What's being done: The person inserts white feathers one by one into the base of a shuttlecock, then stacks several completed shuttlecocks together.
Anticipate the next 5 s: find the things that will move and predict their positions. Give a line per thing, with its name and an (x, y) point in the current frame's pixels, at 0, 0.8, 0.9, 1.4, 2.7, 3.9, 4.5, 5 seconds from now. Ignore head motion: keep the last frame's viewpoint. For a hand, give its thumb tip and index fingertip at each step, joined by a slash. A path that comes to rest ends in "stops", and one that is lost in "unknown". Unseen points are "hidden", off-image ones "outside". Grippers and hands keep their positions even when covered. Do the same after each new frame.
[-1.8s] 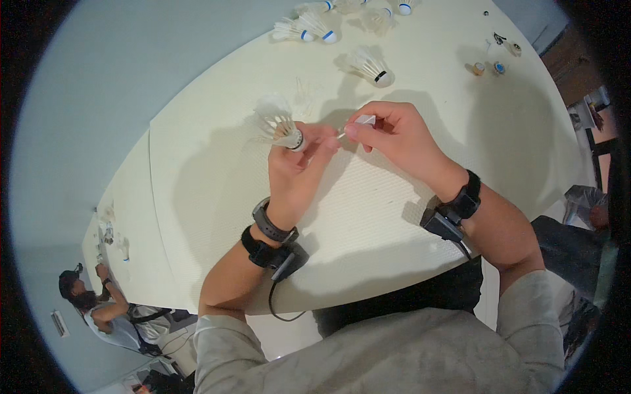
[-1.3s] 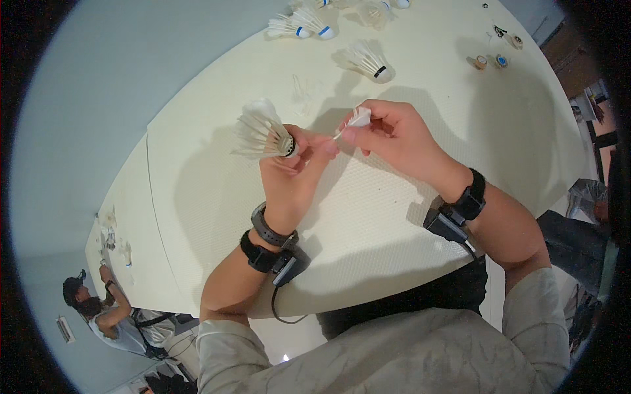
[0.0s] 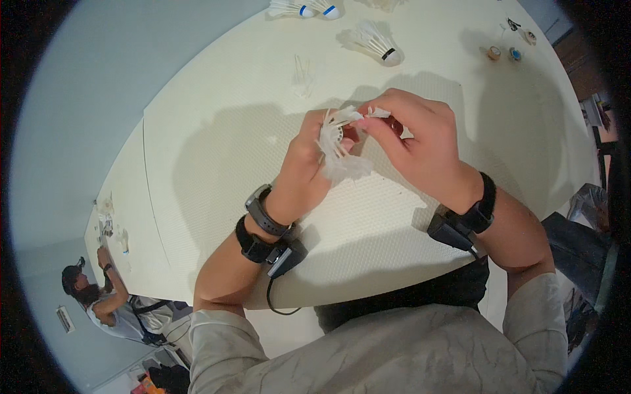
partly assembled black-banded shuttlecock: (340, 144) (350, 148) (351, 148) (308, 123) (318, 118) (309, 125) (258, 133) (277, 124)
left hand: (347, 147)/(346, 121) (342, 152)/(343, 121) (343, 153)/(345, 121) (323, 125)/(325, 116) (320, 126)/(309, 111) (302, 138)/(307, 124) (327, 139)/(300, 130) (332, 140)/(318, 135)
right hand: (360, 122)/(365, 116) (357, 133)/(369, 129) (355, 133)/(369, 131) (359, 111)/(357, 109) (375, 89)/(371, 92) (372, 86)/(364, 89) (342, 140)/(343, 131) (349, 128)/(355, 131)

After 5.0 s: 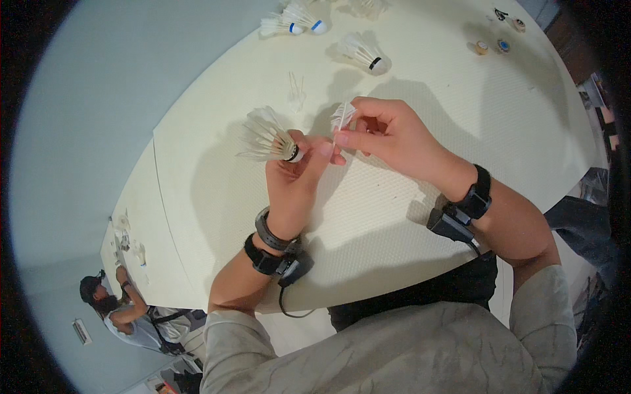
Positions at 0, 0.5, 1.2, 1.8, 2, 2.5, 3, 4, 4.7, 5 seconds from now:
partly assembled black-banded shuttlecock: (271, 140) (283, 149) (334, 180) (350, 176) (305, 122) (293, 125) (263, 119) (306, 133) (327, 161) (334, 161)
white feather: (341, 120) (358, 111) (356, 144) (353, 148) hidden hidden hidden hidden hidden hidden
white feather: hidden hidden hidden hidden hidden hidden hidden (343, 102) (363, 119) (361, 131)
left hand: (325, 150)/(311, 147) (321, 150)/(317, 148) (352, 177)/(333, 149) (347, 176)/(334, 143) (332, 150)/(312, 113) (318, 135)/(307, 107) (291, 118)/(283, 109) (317, 151)/(312, 146) (323, 173)/(331, 140) (333, 175)/(337, 139)
right hand: (339, 138)/(346, 139) (346, 128)/(353, 132) (345, 154)/(347, 143) (347, 159)/(352, 149) (348, 130)/(342, 108) (358, 112)/(350, 94) (347, 153)/(348, 146) (344, 123)/(341, 121) (340, 135)/(341, 130) (339, 143)/(341, 135)

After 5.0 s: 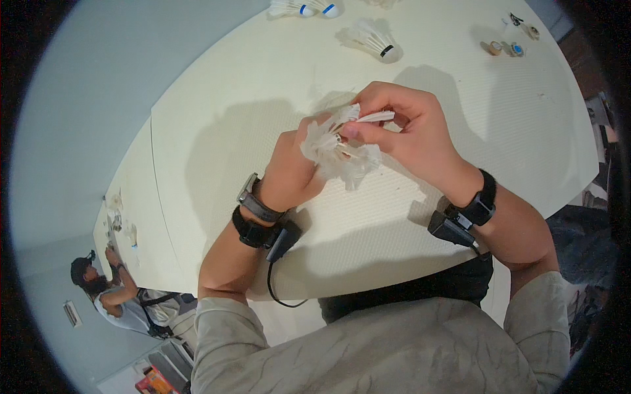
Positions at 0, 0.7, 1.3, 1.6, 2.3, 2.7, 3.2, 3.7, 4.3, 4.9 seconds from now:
partly assembled black-banded shuttlecock: (338, 148) (346, 151) (279, 103) (256, 91) (261, 91) (286, 111) (327, 135) (333, 134) (337, 135) (343, 137)
white feather: hidden hidden hidden hidden (342, 123) (348, 98) (362, 99) (361, 103) (361, 119) (360, 121)
left hand: (336, 163)/(343, 125) (341, 158)/(341, 123) (309, 126)/(309, 109) (284, 105)/(293, 98) (288, 104)/(293, 102) (306, 119)/(301, 110) (337, 151)/(343, 130) (342, 154)/(345, 126) (339, 151)/(342, 124) (342, 148)/(340, 121)
right hand: (346, 129)/(349, 121) (350, 136)/(359, 127) (353, 113)/(344, 97) (366, 120)/(355, 107) (367, 118)/(355, 110) (360, 105)/(357, 100) (353, 110)/(348, 104) (352, 117)/(351, 110) (362, 123)/(351, 114) (362, 126)/(359, 119)

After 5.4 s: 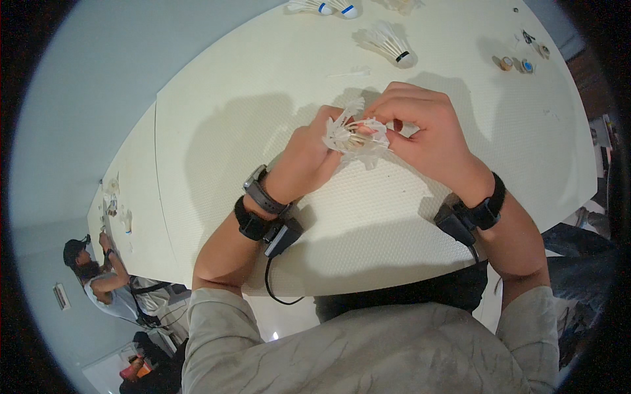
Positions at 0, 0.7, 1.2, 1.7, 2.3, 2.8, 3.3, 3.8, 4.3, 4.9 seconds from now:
partly assembled black-banded shuttlecock: (354, 135) (354, 134) (356, 138) (358, 137) (289, 95) (318, 104) (323, 105) (318, 105) (271, 126) (287, 143)
white feather: (372, 124) (372, 115) (384, 133) (385, 135) hidden hidden hidden hidden hidden hidden
white feather: (352, 72) (352, 72) (352, 72) (352, 72) hidden hidden hidden hidden (360, 97) (373, 105)
left hand: (340, 151)/(352, 131) (345, 148)/(349, 120) (351, 149)/(350, 121) (353, 149)/(346, 123) (325, 109)/(318, 96) (341, 125)/(334, 111) (347, 132)/(336, 112) (349, 133)/(338, 114) (332, 120)/(312, 117) (339, 135)/(316, 122)
right hand: (375, 129)/(376, 123) (364, 129)/(372, 117) (368, 135)/(373, 125) (371, 137)/(368, 125) (363, 106)/(354, 83) (366, 111)/(348, 90) (368, 114)/(351, 91) (368, 119)/(349, 97) (360, 124)/(356, 105) (357, 119)/(362, 124)

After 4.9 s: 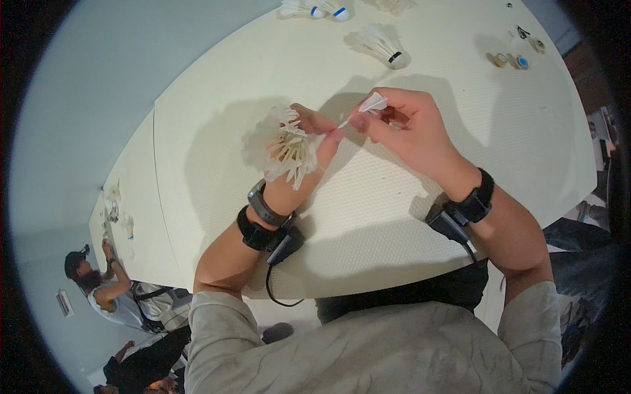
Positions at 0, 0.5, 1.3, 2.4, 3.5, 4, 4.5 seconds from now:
partly assembled black-banded shuttlecock: (284, 147) (285, 134) (345, 148) (368, 137) (372, 9) (221, 108) (221, 108)
complete black-banded shuttlecock: (385, 47) (385, 47) (385, 47) (385, 47) (385, 47) (385, 47) (339, 37)
left hand: (335, 138)/(312, 125) (342, 132)/(330, 131) (350, 156)/(343, 114) (349, 144)/(338, 114) (385, 131)/(372, 128) stops
right hand: (352, 121)/(358, 126) (352, 125)/(357, 126) (365, 121)/(383, 123) (364, 129)/(361, 123) (359, 52)/(368, 39) (397, 40)/(400, 22) (349, 56)/(359, 45)

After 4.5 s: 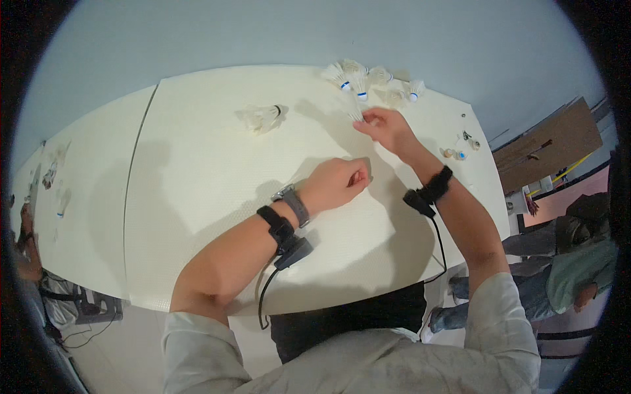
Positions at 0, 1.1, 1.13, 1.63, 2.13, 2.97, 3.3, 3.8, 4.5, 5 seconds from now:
partly assembled black-banded shuttlecock: (263, 117) (263, 117) (263, 117) (325, 136) (347, 145) (342, 151) (339, 156) (343, 156) (338, 156) (335, 159)
complete black-banded shuttlecock: (353, 110) (265, 111) (266, 110) (353, 119) (386, 104) (346, 144) (338, 153) (342, 155) (336, 152) (333, 155)
blue-banded shuttlecock: (359, 85) (359, 85) (359, 85) (359, 85) (359, 85) (359, 85) (359, 85) (357, 85) (386, 76) (356, 126)
left hand: (366, 183)/(361, 181) (327, 143)/(327, 131) (328, 143)/(327, 132) (345, 151)/(341, 145) (344, 162)/(341, 153) (347, 163)/(347, 155) (350, 168)/(344, 149) (359, 172)/(347, 149) (354, 170)/(342, 146) (352, 168)/(340, 138)
right hand: (355, 127)/(360, 121) (276, 123)/(275, 108) (277, 123)/(277, 108) (349, 139)/(350, 129) (372, 133)/(368, 101) (368, 146)/(365, 141) (365, 144)/(359, 136) (355, 111)/(359, 98) (374, 107)/(382, 55) (359, 144)/(350, 82)

